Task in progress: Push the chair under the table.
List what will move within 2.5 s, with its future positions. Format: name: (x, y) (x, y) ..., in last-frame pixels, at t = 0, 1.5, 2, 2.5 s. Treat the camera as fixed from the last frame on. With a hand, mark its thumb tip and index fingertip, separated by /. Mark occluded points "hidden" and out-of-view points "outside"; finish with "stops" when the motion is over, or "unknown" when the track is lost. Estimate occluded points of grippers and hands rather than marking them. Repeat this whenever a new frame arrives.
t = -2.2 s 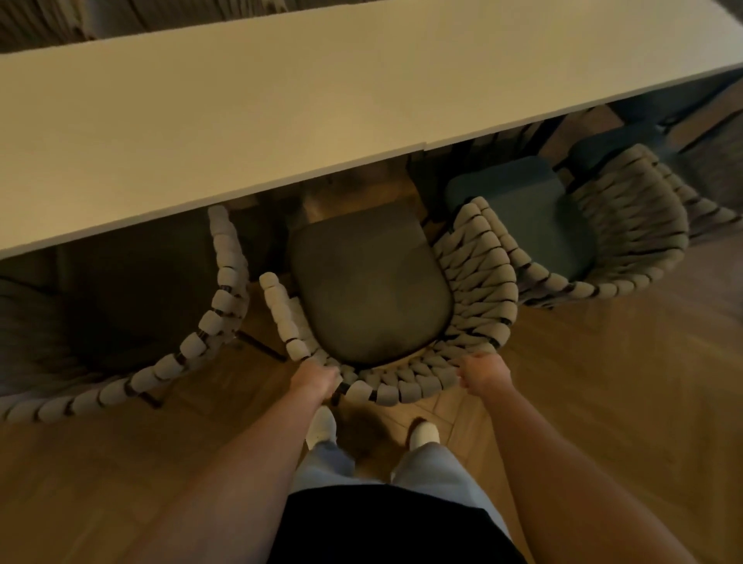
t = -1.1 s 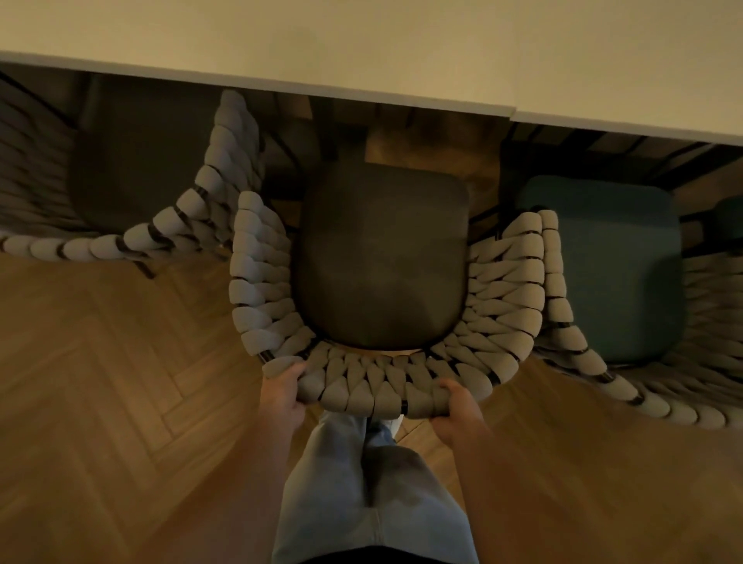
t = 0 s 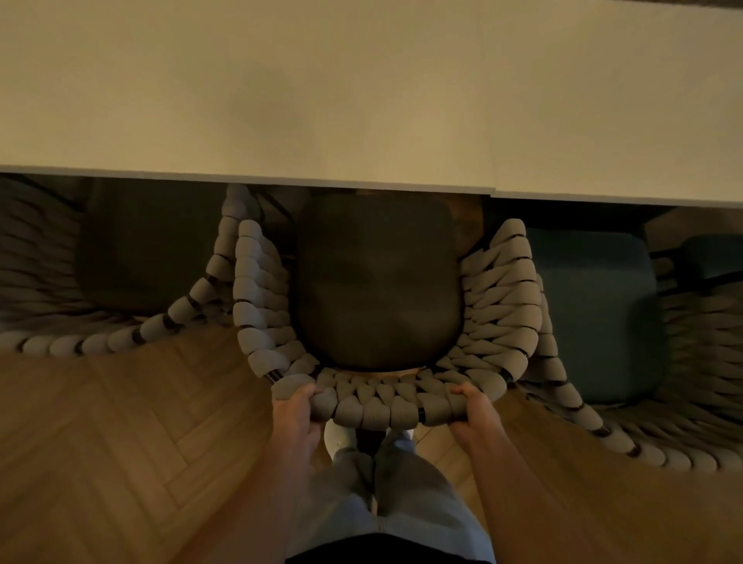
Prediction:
woven chair with brown seat: (381, 312) (368, 284) (362, 277) (362, 277)
left hand: (319, 388)/(295, 376) (327, 347)/(315, 355) (403, 359)/(397, 372) (571, 421)/(573, 434)
right hand: (448, 391)/(463, 387) (435, 344)/(441, 352) (515, 389)/(509, 396) (696, 479)/(688, 468)

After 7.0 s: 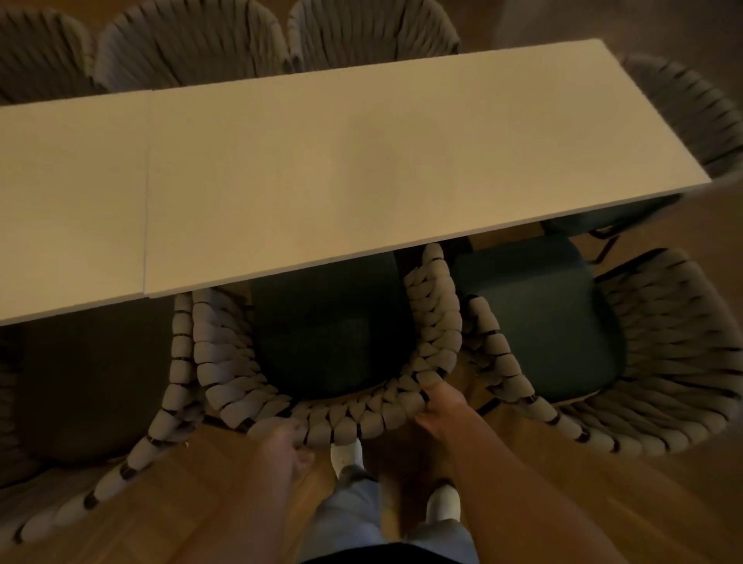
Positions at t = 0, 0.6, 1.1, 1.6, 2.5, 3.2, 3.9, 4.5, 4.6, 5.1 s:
woven chair with green seat: (331, 347) (308, 341) stops
woven chair with green seat: (586, 343) (586, 343) (586, 343) (586, 343) (597, 345) (607, 339) (601, 336) (595, 316) (590, 311) (571, 298)
left hand: (304, 423)/(303, 437) (507, 409)/(512, 416) (600, 405)/(604, 414) (625, 437)/(635, 448) (603, 426)/(585, 425) (611, 422)/(582, 416) (599, 407)/(561, 400) (592, 378)/(554, 377) (589, 372)/(549, 369) (556, 359)/(527, 358)
right hand: (418, 386)/(420, 388) (619, 392)/(602, 391) (729, 415)/(714, 415) outside (709, 403)/(709, 402) (736, 395)/(725, 392) (727, 392)/(717, 393) (708, 357)/(704, 355) (701, 349)/(691, 351) (668, 344)/(661, 343)

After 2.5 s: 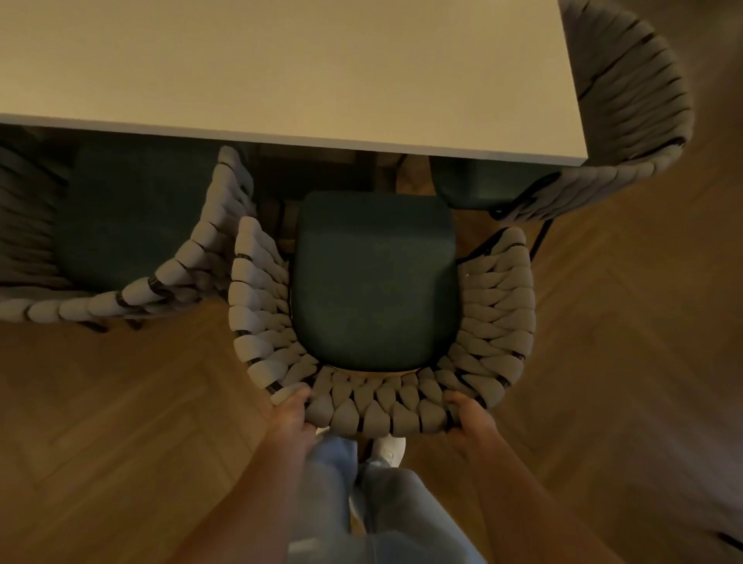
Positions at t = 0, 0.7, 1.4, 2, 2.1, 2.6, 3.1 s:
woven chair with green seat: (380, 314) (367, 303) (352, 294) (358, 272) (362, 268) (361, 255) (364, 256)
left hand: (315, 391)/(312, 388) (293, 381)/(285, 371) (271, 357)/(252, 343) (283, 325)/(258, 317) (288, 319)/(265, 310) (288, 304)/(274, 298) (295, 306)/(278, 302)
right hand: (441, 400)/(450, 402) (437, 390)/(440, 388) (422, 383)/(429, 385) (432, 341)/(440, 342) (434, 333)/(440, 336) (416, 321)/(419, 321) (417, 323)/(422, 321)

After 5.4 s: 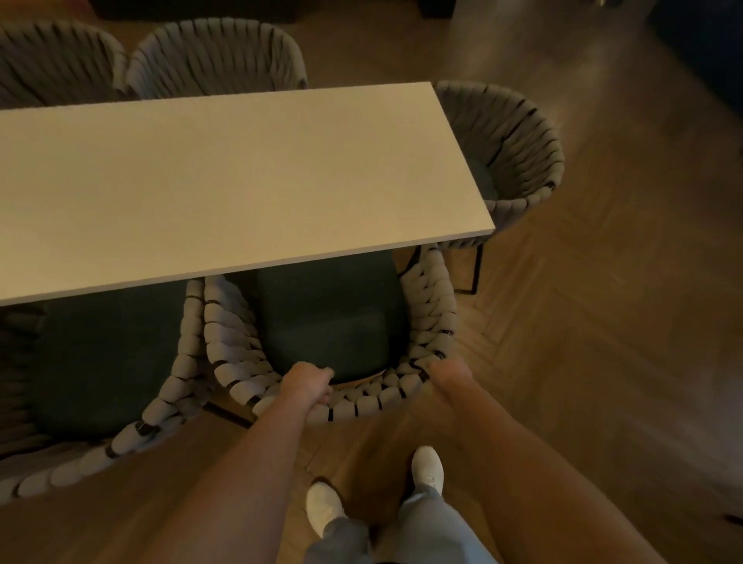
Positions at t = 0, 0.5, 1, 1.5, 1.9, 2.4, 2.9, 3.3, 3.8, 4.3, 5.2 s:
woven chair with green seat: (499, 160) (499, 160) (499, 160) (499, 160) (499, 160) (499, 160) (499, 160) (491, 153) (495, 145) (522, 135) (505, 169)
left hand: (328, 373)/(329, 383) (463, 290)/(465, 296) (520, 218)/(521, 225) (511, 158)/(512, 169) (499, 145)/(504, 151) (532, 151)/(534, 154) (551, 173)/(561, 176) (535, 178)/(538, 201) (547, 175)/(538, 193) (574, 163)/(567, 181) (565, 188)/(561, 210)
right hand: (431, 364)/(429, 367) (527, 297)/(525, 308) (581, 210)/(579, 220) (575, 121)/(574, 131) (541, 101)/(544, 107) (544, 101)/(550, 104) (544, 110)/(552, 118) (524, 121)/(521, 131) (539, 113)/(528, 119) (566, 96)/(556, 99) (541, 117)/(533, 118)

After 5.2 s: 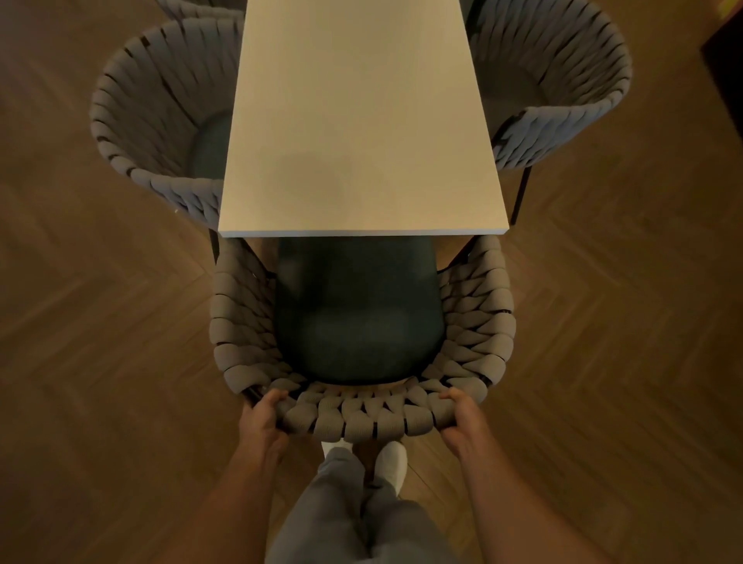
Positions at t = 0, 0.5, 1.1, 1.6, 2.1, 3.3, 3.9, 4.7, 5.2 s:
woven chair with green seat: (362, 334) (366, 332) (363, 333) (364, 332) (507, 210) stops
left hand: (285, 392)/(264, 385) (295, 387)/(278, 378) (296, 390)/(285, 397) (299, 394)/(291, 401) (290, 395)/(292, 397) (571, 240)/(580, 249) (600, 161)/(596, 172) (617, 96)/(617, 105) (602, 80)/(594, 95)
right hand: (437, 399)/(443, 393) (430, 394)/(439, 386) (430, 389)/(429, 398) (434, 392)/(437, 400) (449, 396)/(443, 396) (657, 236)/(648, 245) (680, 155)/(684, 162) (678, 50)/(684, 54) (644, 16)/(648, 23)

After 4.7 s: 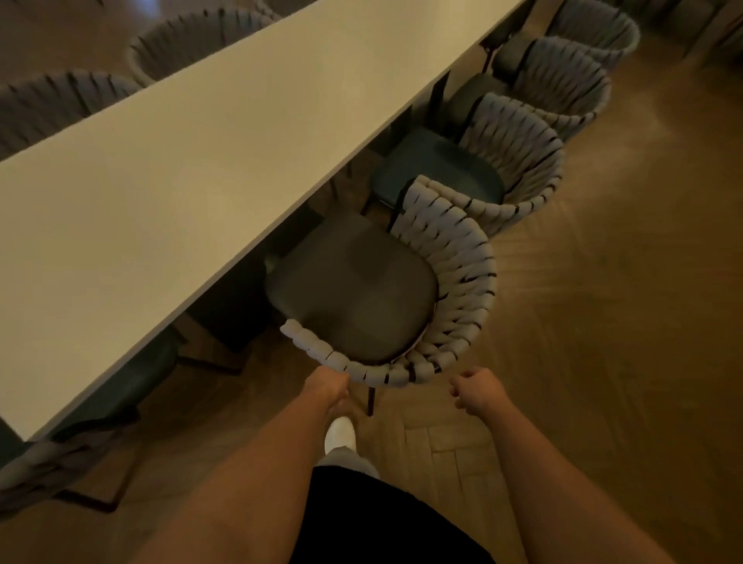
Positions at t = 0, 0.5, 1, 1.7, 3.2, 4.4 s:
woven chair with gray-brown seat: (383, 285) (383, 285) (383, 285) (400, 287) (314, 317) (297, 315)
left hand: (345, 378)/(345, 387) (378, 345)/(373, 354) (423, 364)/(433, 378) (419, 354)/(411, 366) (309, 396)/(303, 410) (269, 395)/(271, 399)
right hand: (454, 378)/(456, 387) (478, 309)/(478, 321) (493, 295)/(503, 306) (479, 286)/(475, 291) (391, 305)/(390, 300) (364, 306)/(362, 306)

